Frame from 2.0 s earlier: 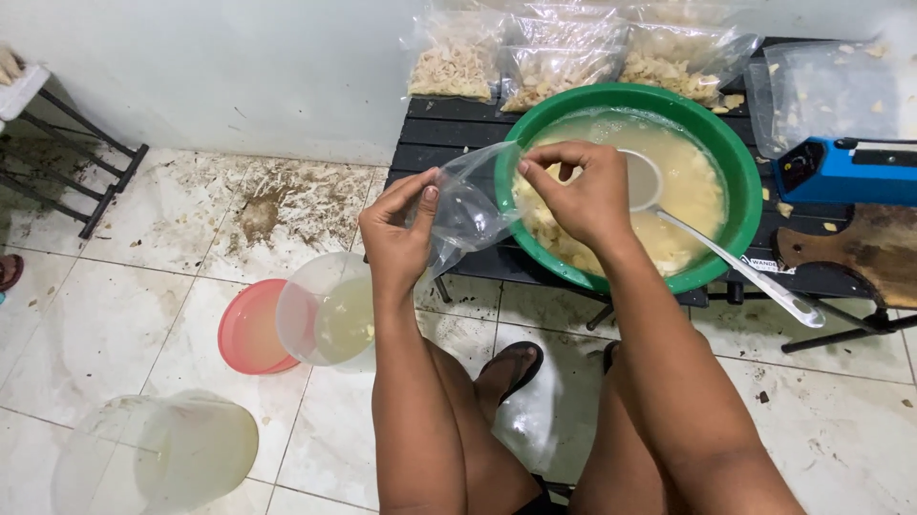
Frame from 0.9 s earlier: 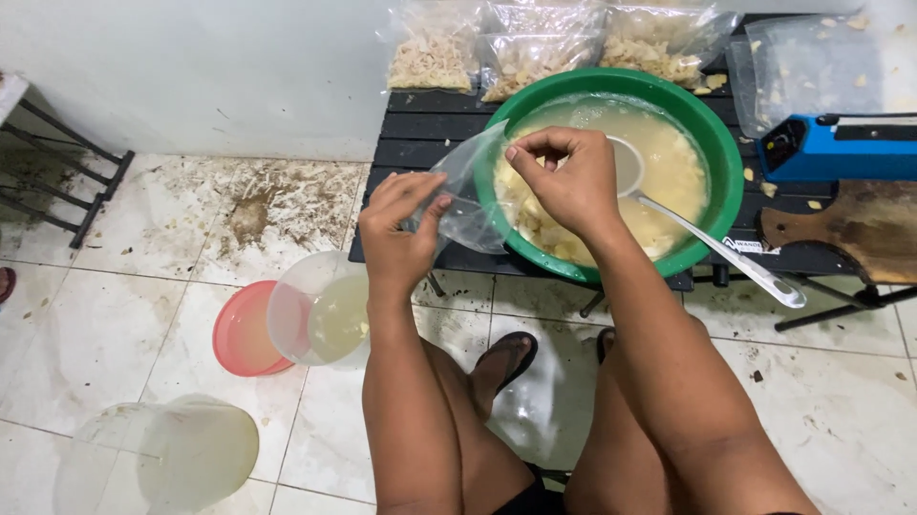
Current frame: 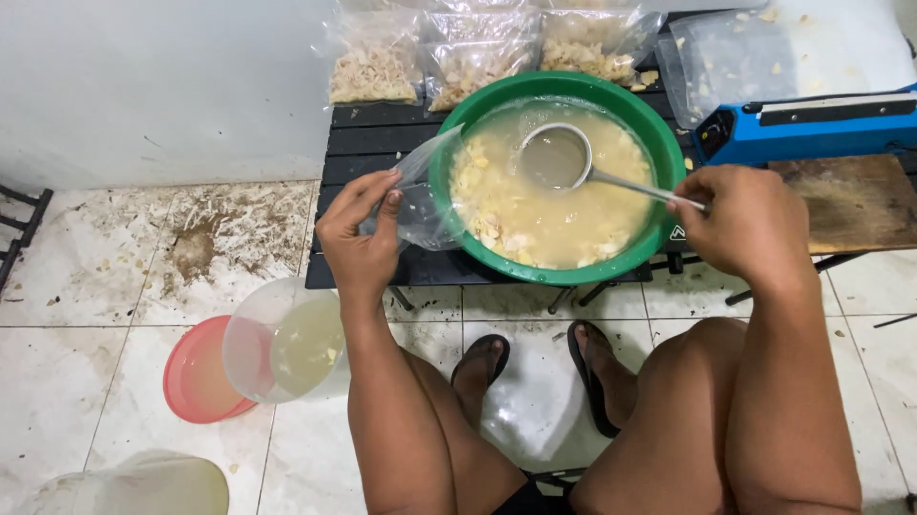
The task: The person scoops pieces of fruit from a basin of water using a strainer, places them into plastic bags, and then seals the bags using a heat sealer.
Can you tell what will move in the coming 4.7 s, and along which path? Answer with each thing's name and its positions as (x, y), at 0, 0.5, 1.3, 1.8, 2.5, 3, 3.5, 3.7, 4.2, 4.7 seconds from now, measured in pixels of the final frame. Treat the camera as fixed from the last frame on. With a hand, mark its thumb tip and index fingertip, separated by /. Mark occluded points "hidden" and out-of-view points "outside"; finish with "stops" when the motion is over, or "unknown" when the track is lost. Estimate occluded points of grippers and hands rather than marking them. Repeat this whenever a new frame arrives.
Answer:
long-handled metal strainer: (555, 157) (544, 116) (552, 127) (554, 142) (548, 171) (550, 170) (556, 164) stops
left hand: (397, 191)/(399, 176) (387, 186)/(391, 171) (390, 185)/(397, 170) (389, 184)/(395, 169) (392, 182)/(396, 168) (393, 183)/(398, 169) (395, 181)/(399, 168) (396, 182)/(399, 169) (392, 180)/(395, 165) (386, 178)/(386, 162)
right hand: (673, 208)/(678, 203) (689, 153)/(670, 155) (670, 149)/(662, 144) (673, 168)/(668, 158) (658, 205)/(664, 192) (660, 201)/(668, 186) (663, 198)/(669, 186) stops

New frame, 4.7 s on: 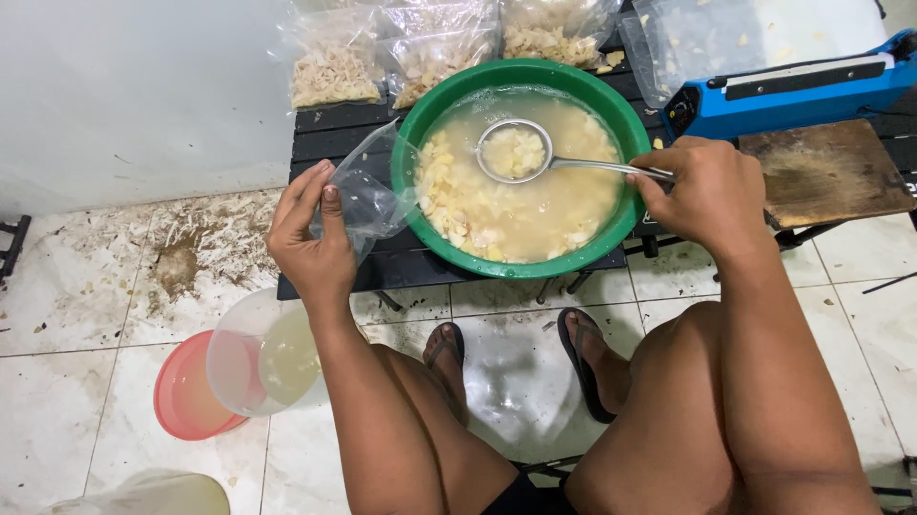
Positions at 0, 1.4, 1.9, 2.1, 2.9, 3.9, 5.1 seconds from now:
long-handled metal strainer: (514, 150) (523, 56) (525, 63) (528, 58) (520, 80) (512, 95) (509, 121)
right hand: (632, 178)/(636, 162) (656, 128)/(666, 115) (657, 123)/(669, 117) (663, 121)/(673, 117) (654, 134)/(661, 123) (649, 154)/(644, 145) (648, 150)/(649, 142)

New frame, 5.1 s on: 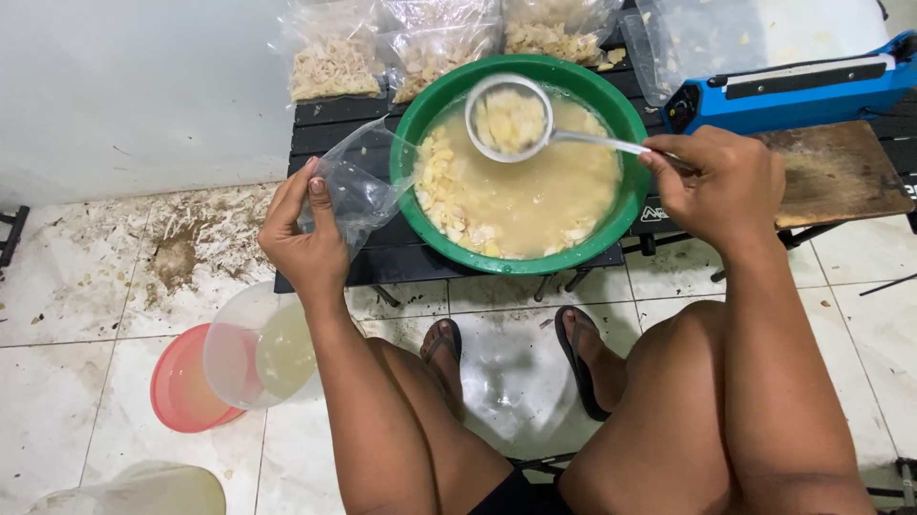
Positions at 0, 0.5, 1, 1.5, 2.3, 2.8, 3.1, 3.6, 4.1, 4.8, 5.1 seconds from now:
long-handled metal strainer: (509, 117) (522, 92) (537, 63) (539, 39) (551, 28) (514, 61) (528, 40) (537, 39) (527, 91) (531, 64) (553, 26)
left hand: (317, 178)/(315, 161) (325, 177)/(321, 162) (322, 180)/(316, 162) (300, 180)/(290, 164) (297, 180)/(286, 164) (301, 180)/(290, 163) stops
right hand: (647, 149)/(648, 140) (660, 139)/(664, 128) (671, 134)/(676, 122) (667, 130)/(673, 118) (672, 129)/(676, 118) (653, 139)/(651, 127) (664, 133)/(666, 120) (664, 130)/(666, 121) (658, 139)/(663, 130) (659, 135)/(665, 127) (670, 126)/(671, 121)

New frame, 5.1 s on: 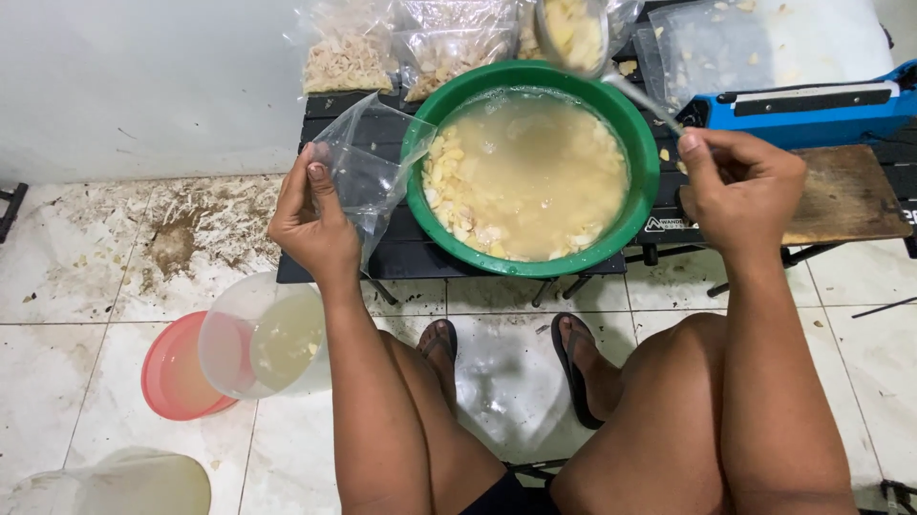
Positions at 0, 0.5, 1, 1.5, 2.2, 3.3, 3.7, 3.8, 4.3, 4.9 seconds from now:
long-handled metal strainer: (572, 31) (530, 91) (534, 95) (542, 55) (531, 110) (527, 111) (532, 108) (541, 66) (549, 50) (534, 109)
right hand: (681, 137)/(682, 132) (656, 152)/(664, 144) (656, 151)/(662, 144) (668, 143)/(676, 140) (651, 155)/(663, 152) (647, 157)/(660, 154) (649, 157)/(659, 156) (660, 148)/(666, 148) (663, 147)/(668, 146) (661, 164)/(668, 159)

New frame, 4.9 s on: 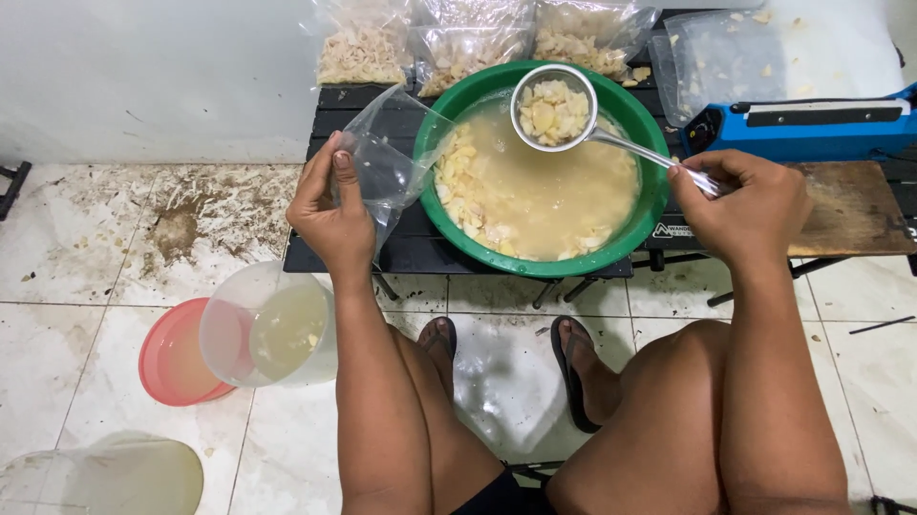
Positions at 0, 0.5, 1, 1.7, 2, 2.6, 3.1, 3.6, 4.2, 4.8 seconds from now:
clear plastic bag: (387, 157) (390, 158) (395, 174) (381, 184) (377, 177) (366, 171) (362, 166) (352, 159) (354, 158) (344, 161)
long-handled metal strainer: (553, 107) (544, 94) (441, 112) (394, 155) (380, 175) (371, 168) (373, 155) (354, 163) (366, 160) (348, 147)
left hand: (342, 155)/(338, 137) (354, 154)/(351, 136) (355, 151)/(355, 135) (340, 158)/(346, 144) (342, 159)/(352, 146) (356, 164)/(348, 141) (411, 184)/(419, 188) (366, 170)/(370, 162) (374, 176)/(381, 169) (375, 162)/(378, 163)
right hand: (678, 168)/(684, 163) (671, 166)/(678, 166) (597, 149)/(613, 145) (538, 119)/(563, 107) (485, 122)/(497, 118) (501, 150)/(499, 132) (499, 139)/(507, 129) (513, 136)/(499, 142) (510, 145)/(492, 138) (500, 138)/(477, 130)

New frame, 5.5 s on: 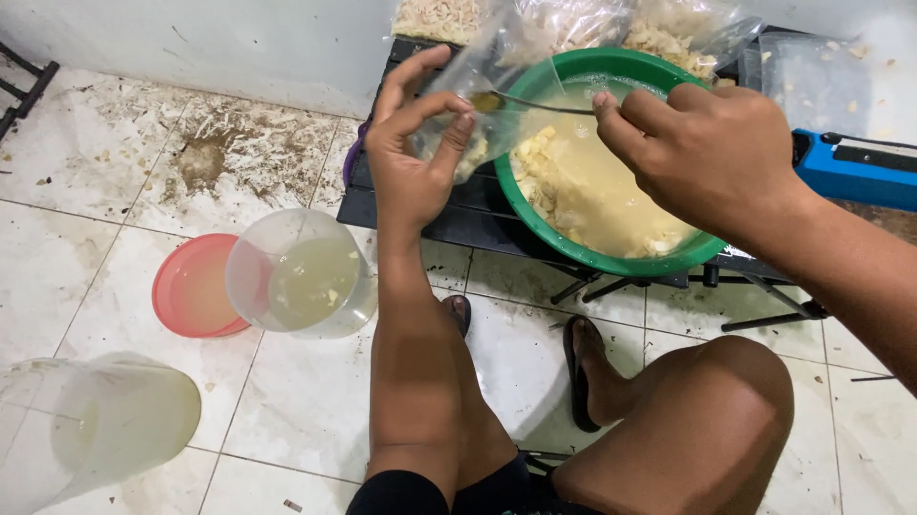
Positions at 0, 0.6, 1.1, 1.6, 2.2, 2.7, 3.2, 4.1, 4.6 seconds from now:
clear plastic bag: (480, 112) (474, 115) (462, 118) (465, 117) (472, 123) (473, 116) (492, 118) (489, 134) (496, 134)
long-handled metal strainer: (466, 103) (467, 109) (480, 108) (480, 88) (509, 100) (583, 56) (635, 94) (595, 145) (576, 147)
left hand: (470, 110)/(474, 107) (477, 116)/(484, 111) (493, 118)/(501, 114) (493, 116)/(501, 111) (492, 117)/(500, 113) (492, 113)/(496, 106) (522, 127)/(529, 123) (472, 158)/(479, 113) (458, 128)/(471, 123)
right hand: (641, 113)/(608, 104) (636, 147)/(604, 126) (662, 155)/(617, 134) (676, 144)/(628, 121) (681, 139)/(644, 116) (791, 155)/(761, 130) (768, 181)/(764, 156) (703, 227)/(701, 217) (686, 222)/(679, 209)

